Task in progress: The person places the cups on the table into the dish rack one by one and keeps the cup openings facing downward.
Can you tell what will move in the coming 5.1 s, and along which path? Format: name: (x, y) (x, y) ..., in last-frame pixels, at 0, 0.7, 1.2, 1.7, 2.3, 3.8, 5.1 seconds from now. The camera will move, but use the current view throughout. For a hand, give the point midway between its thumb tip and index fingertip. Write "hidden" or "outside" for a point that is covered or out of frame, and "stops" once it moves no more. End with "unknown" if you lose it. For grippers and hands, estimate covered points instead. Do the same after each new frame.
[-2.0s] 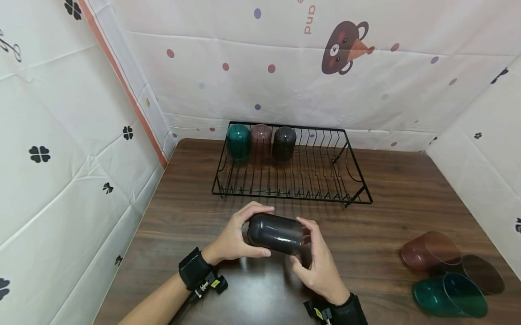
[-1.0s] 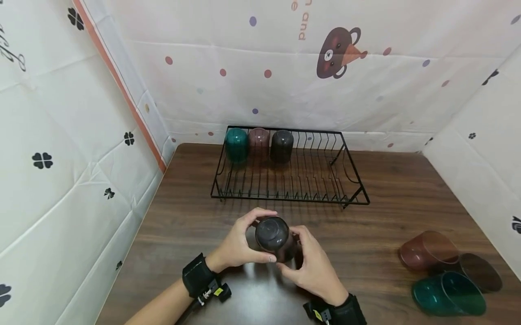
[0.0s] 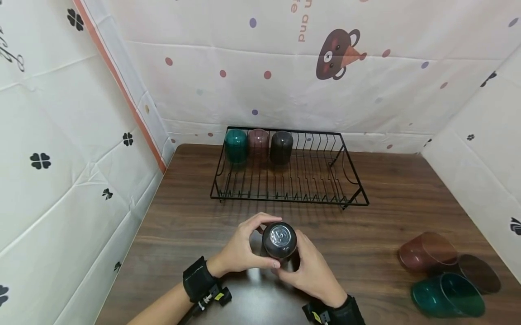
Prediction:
dark gray translucent cup: (279, 242) (281, 235) (282, 227) (282, 212) (287, 195) (299, 159) (307, 153)
left hand: (282, 243) (283, 235) (284, 225) (284, 208) (289, 186) (301, 151) (316, 148)
right hand: (279, 253) (305, 252) (336, 258) (390, 268) (442, 287) (457, 292) (457, 296)

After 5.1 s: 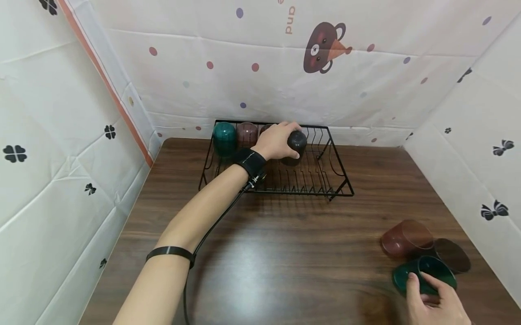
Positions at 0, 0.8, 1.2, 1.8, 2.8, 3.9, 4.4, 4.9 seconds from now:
teal translucent cup: (424, 275) (420, 273) (418, 272) (418, 273) (388, 260) (343, 246) (323, 242) (295, 238)
left hand: (303, 141) (302, 141) (301, 135) (303, 136) (312, 155) (311, 207) (294, 229) (279, 232)
right hand: (433, 278) (428, 277) (429, 278) (429, 278) (392, 268) (343, 255) (321, 253) (294, 251)

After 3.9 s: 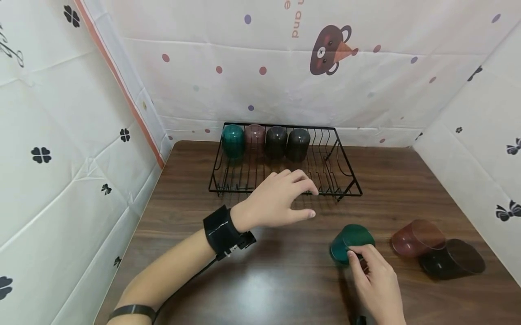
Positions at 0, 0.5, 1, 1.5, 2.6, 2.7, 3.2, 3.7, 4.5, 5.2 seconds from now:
teal translucent cup: (351, 244) (331, 240) (303, 236) (286, 235) (275, 228) (276, 227) (277, 227) (279, 224) (274, 225) (275, 230)
left hand: (318, 206) (302, 227) (287, 231) (283, 235) (284, 237) (283, 235) (282, 236) (278, 229) (270, 219) (277, 227)
right hand: (351, 254) (329, 252) (302, 250) (285, 251) (280, 232) (284, 224) (282, 227) (292, 222) (280, 235) (270, 240)

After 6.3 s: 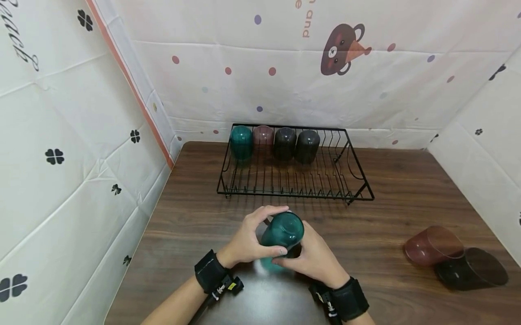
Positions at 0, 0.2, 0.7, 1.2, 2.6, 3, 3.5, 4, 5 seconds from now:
teal translucent cup: (284, 235) (284, 234) (283, 230) (277, 219) (251, 169) (247, 167) (243, 165) (240, 166) (238, 172)
left hand: (287, 229) (288, 231) (286, 226) (281, 212) (253, 162) (248, 158) (244, 155) (241, 157) (240, 165)
right hand: (277, 243) (276, 243) (280, 241) (280, 241) (281, 240) (285, 238) (298, 238) (323, 241) (427, 244)

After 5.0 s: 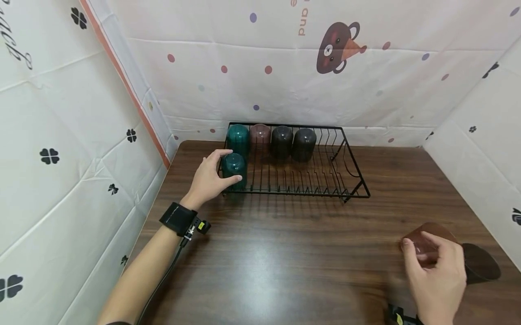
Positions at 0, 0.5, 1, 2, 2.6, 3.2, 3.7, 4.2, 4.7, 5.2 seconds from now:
pink translucent cup: (427, 241) (427, 241) (428, 241) (404, 239) (377, 234) (349, 232) (324, 233) (308, 234) (295, 236) (282, 239)
left hand: (237, 164) (236, 165) (236, 166) (225, 162) (235, 181) (246, 201) (254, 209) (260, 217) (269, 226) (278, 241)
right hand: (421, 241) (431, 244) (432, 247) (406, 244) (378, 240) (348, 243) (325, 246) (308, 250) (295, 254) (283, 260)

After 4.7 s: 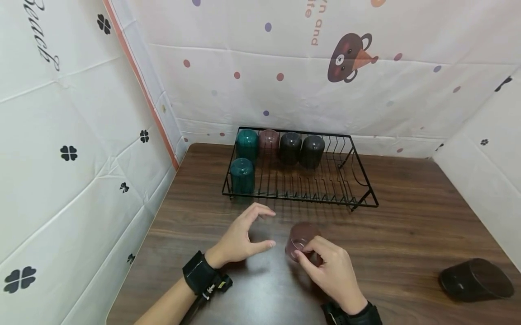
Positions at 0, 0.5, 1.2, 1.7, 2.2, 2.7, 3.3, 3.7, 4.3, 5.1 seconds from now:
pink translucent cup: (303, 241) (290, 244) (285, 245) (287, 245) (285, 243) (290, 245) stops
left hand: (277, 231) (286, 246) (287, 254) (285, 253) (286, 250) (289, 255) (289, 257) (288, 257) (285, 249) (282, 244)
right hand: (302, 259) (289, 264) (286, 260) (293, 249) (302, 248) (297, 250) (296, 250) (297, 249) (299, 248) (300, 246)

